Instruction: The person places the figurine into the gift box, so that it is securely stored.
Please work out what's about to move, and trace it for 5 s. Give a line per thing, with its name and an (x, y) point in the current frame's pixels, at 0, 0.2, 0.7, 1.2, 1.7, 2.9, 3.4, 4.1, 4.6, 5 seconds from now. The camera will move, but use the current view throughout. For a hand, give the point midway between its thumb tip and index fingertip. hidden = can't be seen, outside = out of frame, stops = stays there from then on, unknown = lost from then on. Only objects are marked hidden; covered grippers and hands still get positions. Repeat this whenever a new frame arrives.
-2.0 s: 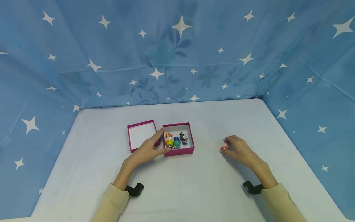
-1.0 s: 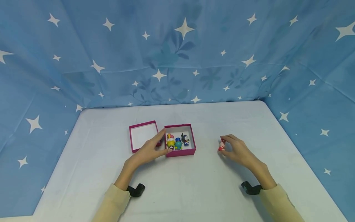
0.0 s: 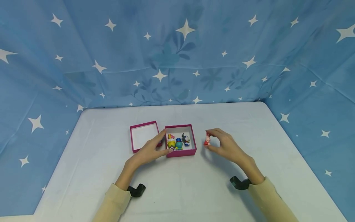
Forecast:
small red and white figurine: (207, 140) (205, 139) (195, 136) (186, 137) (182, 141) hidden hidden hidden hidden hidden
right hand: (209, 139) (206, 138) (196, 135) (187, 137) (182, 140) (181, 148) (183, 149) (182, 149) (181, 140) (172, 135)

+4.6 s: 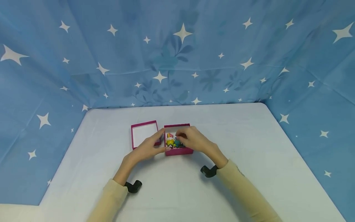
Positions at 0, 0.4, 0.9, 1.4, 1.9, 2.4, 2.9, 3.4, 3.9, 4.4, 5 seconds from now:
magenta gift box lid: (145, 135) (145, 135) (145, 135) (145, 135) (144, 136) (143, 136) (140, 137) (138, 128) (142, 120) (154, 114) (167, 108)
left hand: (170, 139) (165, 140) (142, 134) (131, 132) (133, 135) (132, 135) (128, 135) (125, 128) (129, 121) (140, 116) (152, 109)
right hand: (179, 139) (170, 133) (153, 132) (151, 131) (154, 134) (155, 135) (151, 134) (151, 127) (157, 118) (171, 113) (187, 106)

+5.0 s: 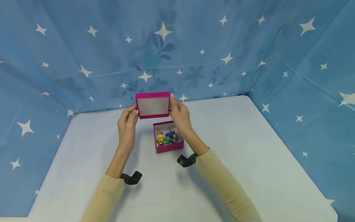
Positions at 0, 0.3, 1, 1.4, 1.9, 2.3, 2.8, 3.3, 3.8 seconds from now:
magenta gift box lid: (153, 105) (159, 106) (164, 110) (164, 114) (167, 118) (167, 123) (167, 129) (166, 131) (166, 133)
left hand: (138, 108) (144, 108) (151, 110) (152, 116) (155, 119) (157, 126) (157, 137) stops
right hand: (173, 102) (178, 102) (179, 109) (179, 113) (183, 116) (184, 122) (180, 131) stops

